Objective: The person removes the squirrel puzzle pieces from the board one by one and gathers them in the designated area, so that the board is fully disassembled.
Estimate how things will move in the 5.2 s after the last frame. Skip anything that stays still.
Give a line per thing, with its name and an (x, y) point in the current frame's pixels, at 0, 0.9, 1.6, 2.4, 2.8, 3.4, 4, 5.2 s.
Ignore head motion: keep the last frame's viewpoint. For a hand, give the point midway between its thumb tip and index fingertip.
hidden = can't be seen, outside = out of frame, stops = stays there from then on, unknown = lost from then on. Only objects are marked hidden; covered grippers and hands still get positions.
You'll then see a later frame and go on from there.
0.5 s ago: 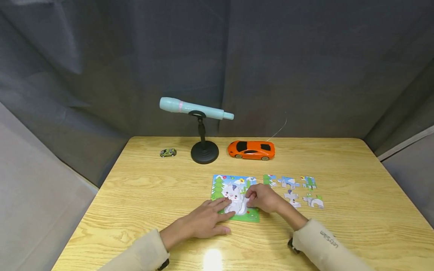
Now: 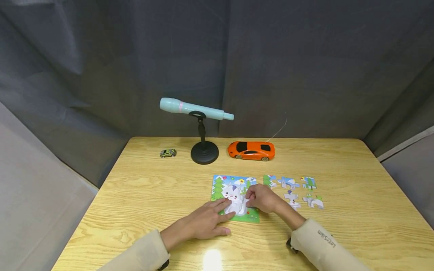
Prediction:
puzzle corner piece with grey tail and green grass: (252, 211) (256, 205) (300, 210) (323, 223) stops
right hand: (253, 200) (262, 193) (303, 197) (322, 209) (317, 204) (282, 195) (246, 200) (240, 204)

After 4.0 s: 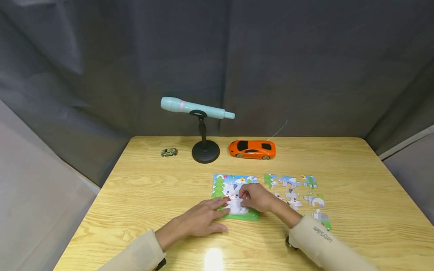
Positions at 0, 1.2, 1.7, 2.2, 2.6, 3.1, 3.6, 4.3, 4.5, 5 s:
puzzle piece with white squirrel body: (236, 209) (234, 208) (239, 207) (263, 209) (282, 214) (297, 219) stops
right hand: (247, 199) (241, 203) (246, 199) (267, 200) (286, 205) (300, 212) (302, 211) (273, 194) (260, 194) (235, 196)

